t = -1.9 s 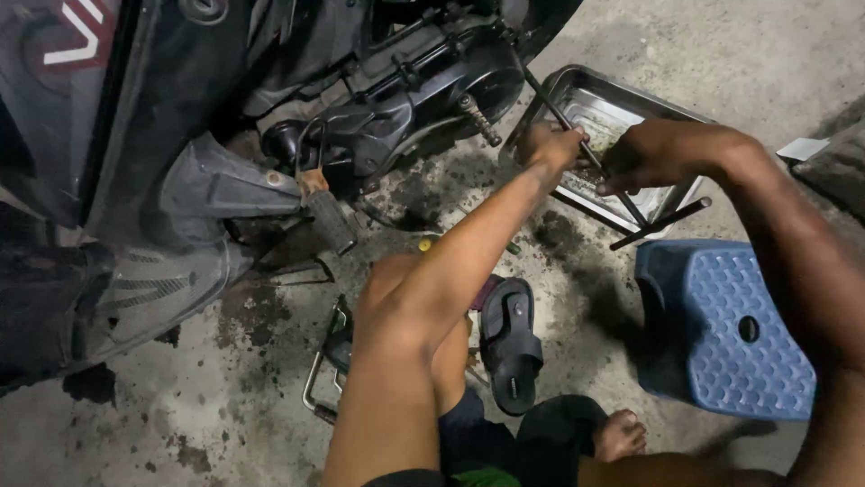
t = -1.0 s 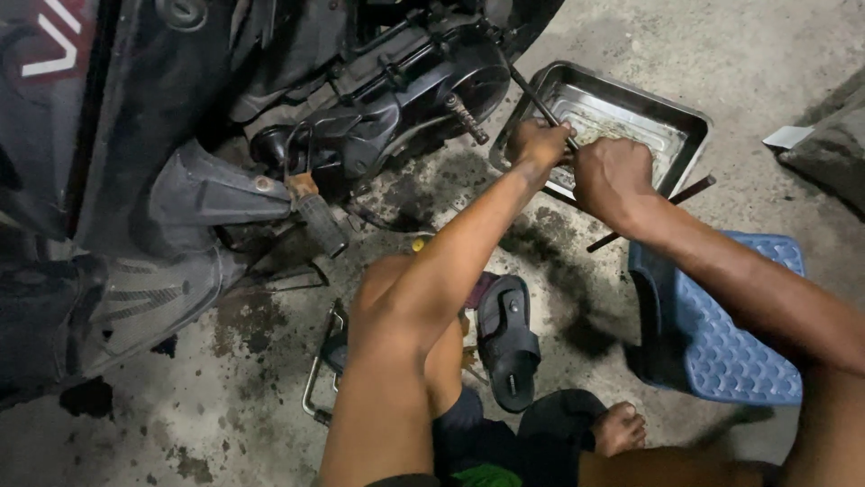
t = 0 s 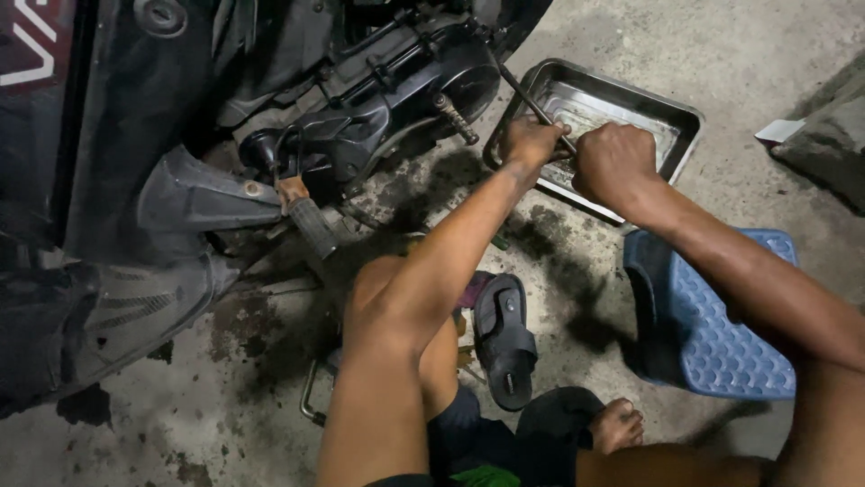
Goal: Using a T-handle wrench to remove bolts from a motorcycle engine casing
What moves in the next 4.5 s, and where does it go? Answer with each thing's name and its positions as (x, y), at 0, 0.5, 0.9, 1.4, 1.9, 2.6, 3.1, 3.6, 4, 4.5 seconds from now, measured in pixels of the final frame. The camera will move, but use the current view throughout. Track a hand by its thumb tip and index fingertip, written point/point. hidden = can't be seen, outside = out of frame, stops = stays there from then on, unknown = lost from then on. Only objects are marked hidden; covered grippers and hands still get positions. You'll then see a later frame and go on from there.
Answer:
left hand: (580, 127)/(565, 123) (567, 128)/(558, 129) (580, 115)/(564, 120) (570, 111)/(561, 115) (586, 118)/(574, 119) (580, 116)/(568, 117) (569, 117)/(562, 119) (576, 109)/(564, 115) (570, 113)/(557, 111) (568, 113)/(560, 112)
right hand: (589, 158)/(601, 159) (607, 156)/(619, 162) (590, 164)/(593, 172) (589, 161)/(602, 165) (597, 155)/(618, 159) (593, 156)/(605, 164) (584, 172)/(600, 174) (593, 165)/(600, 177) (592, 161)/(598, 170) (591, 155)/(606, 153)

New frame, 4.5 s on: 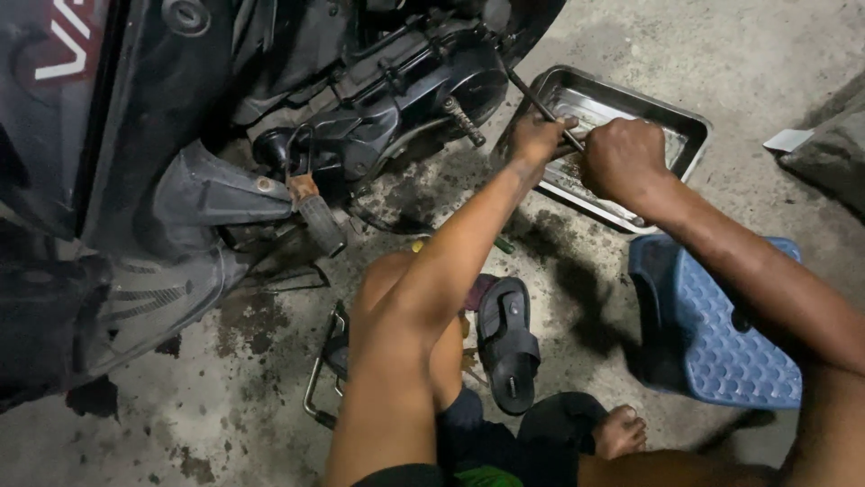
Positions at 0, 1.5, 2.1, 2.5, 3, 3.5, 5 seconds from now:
right hand: (595, 158)/(610, 157) (608, 159)/(624, 163) (603, 164)/(605, 171) (612, 156)/(619, 154) (602, 170)/(613, 172) (608, 161)/(617, 172) (613, 177)/(620, 187)

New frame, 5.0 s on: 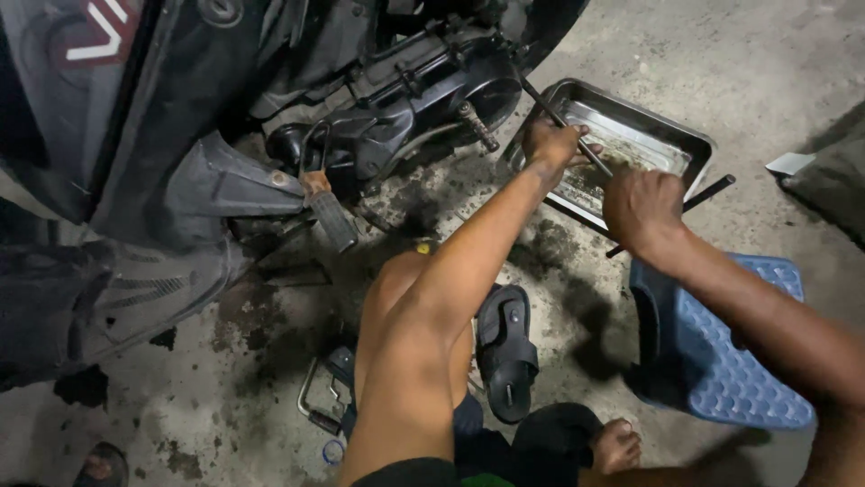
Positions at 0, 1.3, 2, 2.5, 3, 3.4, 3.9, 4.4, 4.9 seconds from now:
right hand: (622, 193)/(627, 202) (627, 202)/(634, 213) (626, 195)/(633, 206) (607, 197)/(630, 202) (604, 205)/(627, 210) (606, 200)/(627, 206) (601, 202)/(626, 212) (609, 203)/(637, 206) (619, 203)/(635, 219)

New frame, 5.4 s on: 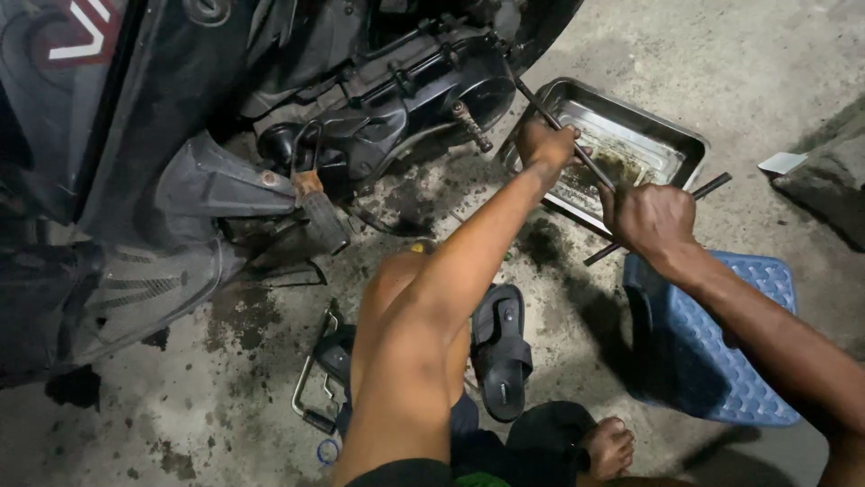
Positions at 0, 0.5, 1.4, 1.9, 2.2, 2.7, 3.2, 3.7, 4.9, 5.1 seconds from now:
metal T-handle wrench: (588, 161) (585, 164) (557, 205) (527, 231) (529, 246) (514, 242) (523, 238) (545, 216) (552, 202) (550, 202)
left hand: (580, 129)/(573, 128) (574, 137)/(573, 134) (559, 170)/(550, 174) (525, 201)/(524, 212) (529, 224)/(528, 226) (514, 217)/(514, 220) (520, 212)/(518, 212) (544, 188)/(544, 190) (544, 169)/(540, 156) (543, 171)/(542, 169)
right hand: (600, 193)/(632, 219) (614, 202)/(625, 212) (574, 243)/(598, 264) (549, 121)/(539, 126) (523, 113)/(510, 107) (509, 103)/(511, 111) (503, 109)/(500, 111) (520, 135)/(518, 144) (514, 118)/(511, 115) (522, 111)/(516, 112)

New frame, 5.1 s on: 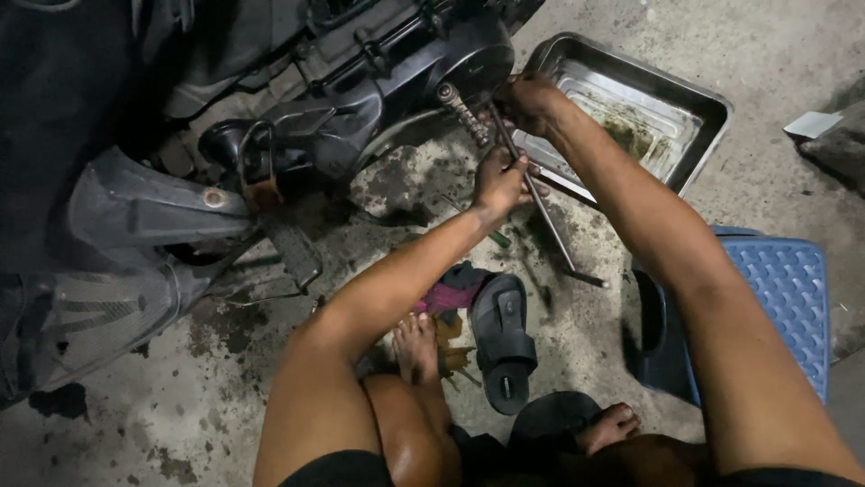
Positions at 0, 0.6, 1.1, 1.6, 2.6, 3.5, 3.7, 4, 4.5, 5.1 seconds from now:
metal T-handle wrench: (534, 191) (549, 187) (548, 182) (553, 182) (548, 185) (541, 189) (547, 186) (564, 194) stops
left hand: (525, 157)/(524, 155) (535, 148)/(537, 152) (536, 147)/(540, 147) (537, 144)/(542, 143) (535, 143)/(538, 145) (526, 152)/(526, 145) (535, 146)/(531, 145) (546, 151)/(551, 153) (562, 155)/(565, 147) (573, 200)/(577, 191)
right hand: (500, 86)/(494, 88) (501, 86)/(505, 91) (495, 91)/(494, 95) (513, 77)/(517, 92) (496, 87)/(492, 89) (489, 83)/(491, 87) (512, 109)/(521, 112) (617, 175)/(604, 144) (625, 258)/(606, 254) (620, 259)/(612, 265)

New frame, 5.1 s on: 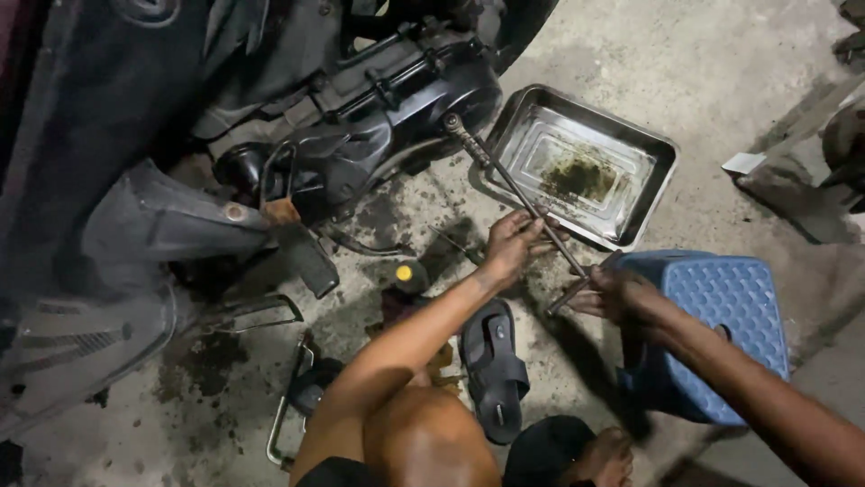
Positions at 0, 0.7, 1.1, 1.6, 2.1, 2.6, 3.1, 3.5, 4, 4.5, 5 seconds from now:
left hand: (542, 220)/(545, 213) (546, 214)/(547, 199) (552, 221)/(548, 204) (565, 216)/(557, 211) (564, 214)/(546, 211) (547, 218)/(548, 205) (552, 213)/(547, 210) (547, 216)/(543, 210) (540, 216)/(540, 210) (546, 213)/(545, 207) (547, 210)/(546, 207)
right hand: (586, 273)/(580, 279) (596, 292)/(602, 282) (593, 271)/(577, 275) (613, 283)/(600, 235) (606, 277)/(588, 252) (589, 267)/(588, 283) (577, 258)/(585, 246) (557, 255)/(568, 251) (556, 262)/(579, 257) (564, 262)/(578, 265) (563, 240)/(570, 258)

